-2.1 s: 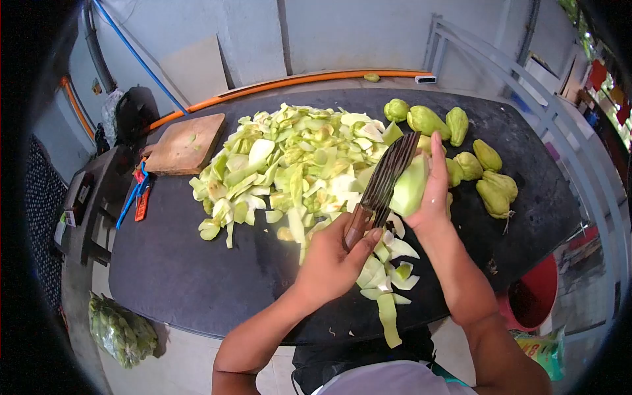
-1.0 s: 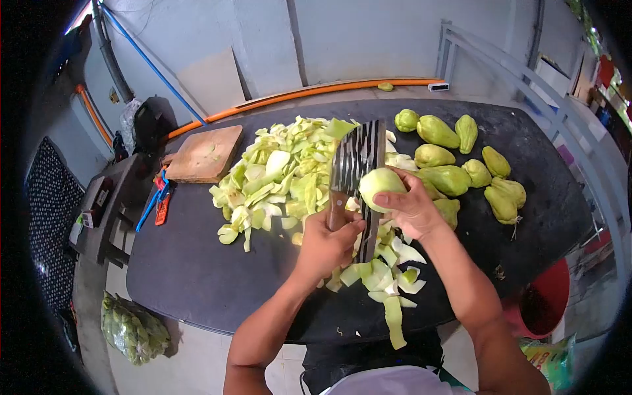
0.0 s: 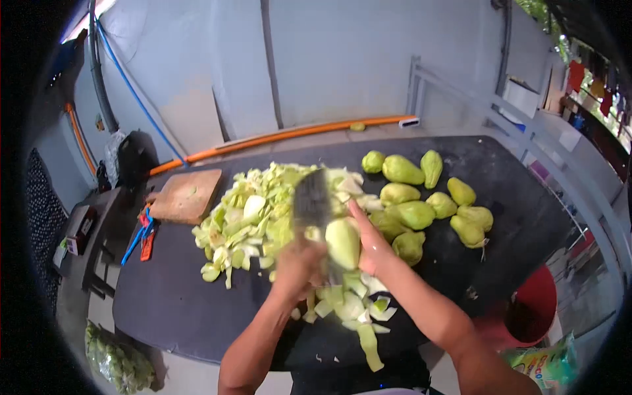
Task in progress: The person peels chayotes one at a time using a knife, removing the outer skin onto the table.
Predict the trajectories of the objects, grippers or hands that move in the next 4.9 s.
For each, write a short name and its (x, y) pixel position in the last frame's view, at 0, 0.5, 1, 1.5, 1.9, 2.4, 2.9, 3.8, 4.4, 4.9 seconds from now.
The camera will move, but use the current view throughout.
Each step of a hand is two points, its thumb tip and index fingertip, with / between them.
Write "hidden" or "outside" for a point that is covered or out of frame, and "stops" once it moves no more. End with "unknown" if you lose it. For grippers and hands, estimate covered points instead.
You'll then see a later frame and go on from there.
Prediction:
cleaver with striped blade and wooden handle: (313, 210) (284, 200) (312, 215) (327, 225) (330, 225) (332, 229) (348, 235) (333, 229) stops
peeled chayote, trimmed to a half: (343, 243) (328, 218) (362, 212) (367, 223) (367, 225) (362, 236) (356, 251) (369, 227) (363, 231) (362, 235)
left hand: (323, 245)/(317, 250) (292, 232)/(289, 239) (310, 246)/(311, 249) (330, 256)/(325, 264) (331, 260)/(327, 267) (336, 263)/(328, 271) (345, 269)/(340, 277) (328, 254)/(327, 265) stops
right hand: (352, 202)/(339, 211) (378, 193)/(351, 203) (376, 201)/(354, 195) (366, 209)/(358, 193) (368, 206)/(361, 189) (364, 201)/(356, 200) (364, 203)/(340, 209) (384, 191)/(355, 199) (370, 198)/(354, 201) (350, 210)/(347, 208)

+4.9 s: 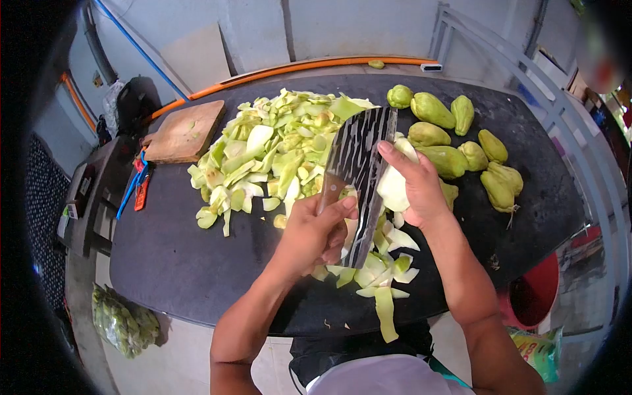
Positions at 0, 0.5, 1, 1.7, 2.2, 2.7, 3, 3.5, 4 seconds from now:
cleaver with striped blade and wooden handle: (359, 168) (365, 158) (430, 202) (433, 204) (424, 194) (349, 150) (305, 132) stops
peeled chayote, trimmed to a half: (397, 178) (384, 192) (415, 174) (418, 175) (406, 180) (392, 180) (584, 205) hidden hidden
bunch of chayote peel scraps: (380, 269) (380, 269) (380, 269) (380, 269) (380, 269) (380, 269) (380, 269) (380, 269) (377, 256)
left hand: (351, 197)/(351, 218) (354, 196)/(357, 214) (377, 248)/(386, 210) (379, 252)/(386, 211) (372, 243)/(379, 204) (327, 190)/(321, 178) (291, 188)/(291, 169) (293, 176)/(294, 168) (294, 176)/(282, 169)
right hand: (385, 144)/(379, 141) (379, 145)/(365, 150) (468, 153)/(425, 156) (465, 150)/(430, 159) (443, 155)/(416, 163) (417, 137)/(384, 138) (604, 190)/(602, 167) (561, 261)/(568, 263) (393, 289)/(387, 287)

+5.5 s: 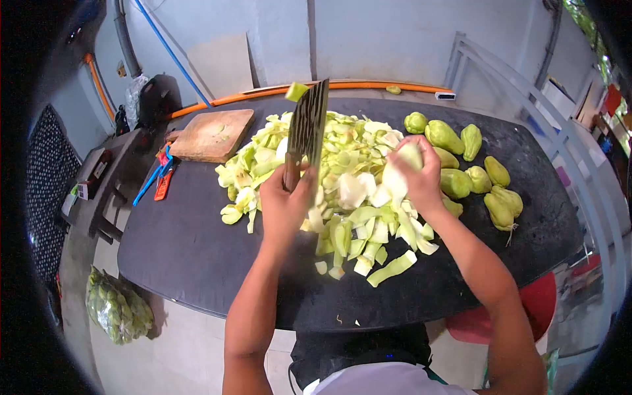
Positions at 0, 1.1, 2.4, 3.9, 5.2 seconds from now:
cleaver with striped blade and wooden handle: (309, 128) (378, 175) (395, 186) (416, 183) (384, 169)
peeled chayote half: (402, 168) (416, 180) (401, 208) (432, 175) (417, 179)
left hand: (311, 171)/(304, 173) (375, 213)/(364, 223) (388, 222)/(380, 233) (393, 219)/(365, 233) (380, 202)/(373, 216)
right hand: (390, 155)/(398, 151) (432, 137)/(410, 152) (408, 156)/(387, 157) (460, 147)/(430, 145) (440, 144)/(411, 149)

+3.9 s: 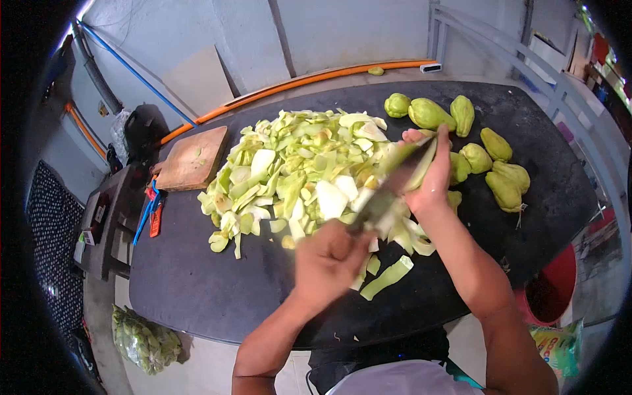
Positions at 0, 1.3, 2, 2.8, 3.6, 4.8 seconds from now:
cleaver with striped blade and wooden handle: (392, 188) (351, 178) (351, 174) (416, 208) (413, 199) (314, 174)
peeled chayote half: (419, 166) (396, 179) (375, 206) (405, 182) (389, 195) (589, 249)
left hand: (370, 235)/(339, 256) (350, 219)/(347, 233) (352, 218)/(352, 233) (376, 262)/(379, 221) (378, 258)/(375, 215) (308, 210)/(308, 197)
right hand: (446, 129)/(410, 132) (417, 134)/(383, 146) (369, 158)/(362, 172) (458, 156)/(410, 165) (411, 177)/(397, 181) (601, 235)/(602, 221)

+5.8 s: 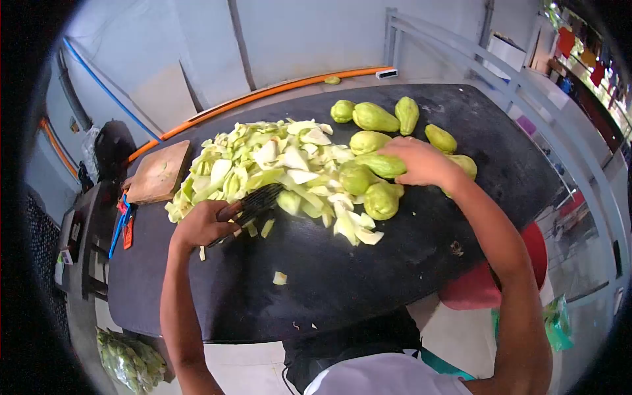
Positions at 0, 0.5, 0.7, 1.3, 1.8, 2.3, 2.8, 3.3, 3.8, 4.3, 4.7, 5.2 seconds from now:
cleaver with striped blade and wooden handle: (255, 204) (234, 134) (266, 172) (333, 205) (292, 185) (259, 160) (305, 176) (329, 198) (335, 209) (304, 194) (283, 169) (335, 211)
large green unpeeled chayote: (381, 164) (381, 126) (343, 170) (330, 186) (339, 200) (332, 179) (342, 187) (327, 184) (331, 186) (321, 202) (329, 191) (329, 192)
bunch of chayote peel scraps: (314, 202) (261, 197) stops
left hand: (234, 229)/(227, 221) (238, 190)/(230, 193) (266, 200)/(258, 190) (302, 245)/(289, 200) (275, 222)/(264, 195) (250, 208)/(242, 193) (281, 223)/(275, 198) (300, 239)/(286, 195) (302, 235)/(293, 198) (272, 225)/(265, 190) (260, 218)/(257, 193) (293, 240)/(291, 203)
right hand: (399, 175)/(382, 147) (378, 138)/(377, 115) (347, 154)/(327, 160) (325, 206)/(327, 182) (319, 199)/(324, 184) (329, 169)/(313, 164) (350, 157)/(324, 172) (328, 198)/(317, 194) (341, 194)/(316, 197) (325, 197)/(305, 198) (310, 205)/(320, 169) (336, 203)/(333, 180)

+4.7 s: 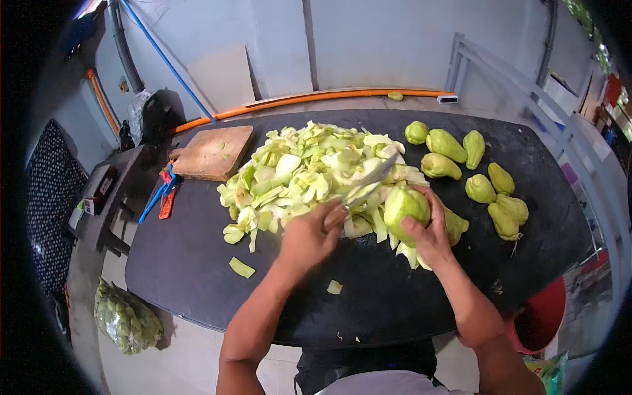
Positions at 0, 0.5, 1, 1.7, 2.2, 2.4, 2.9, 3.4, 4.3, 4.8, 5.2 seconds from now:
cleaver with striped blade and wooden handle: (367, 181) (422, 235) (370, 195) (421, 239) (403, 232) (363, 199) (385, 186) (414, 221) (357, 188) (421, 233) (429, 251)
large green unpeeled chayote: (407, 212) (399, 211) (414, 223) (404, 214) (406, 217) (410, 216) (440, 181) (403, 197) (417, 201) (409, 208) (412, 215)
left hand: (332, 225)/(335, 199) (371, 254)/(383, 219) (336, 229)/(340, 202) (370, 255)/(385, 224) (355, 243)/(365, 217) (332, 227)/(333, 203) (351, 230)/(345, 213) (358, 249)/(372, 209) (322, 223)/(322, 199) (398, 272)/(397, 228) (403, 284)/(408, 236)
right hand: (398, 224)/(407, 190) (411, 224)/(409, 202) (401, 242)/(411, 204) (401, 231)/(408, 208) (395, 236)/(407, 210) (404, 223)/(410, 202) (460, 184)/(434, 175) (422, 204)/(405, 190) (442, 199)/(422, 177) (427, 202)/(399, 199) (428, 204)/(408, 197)

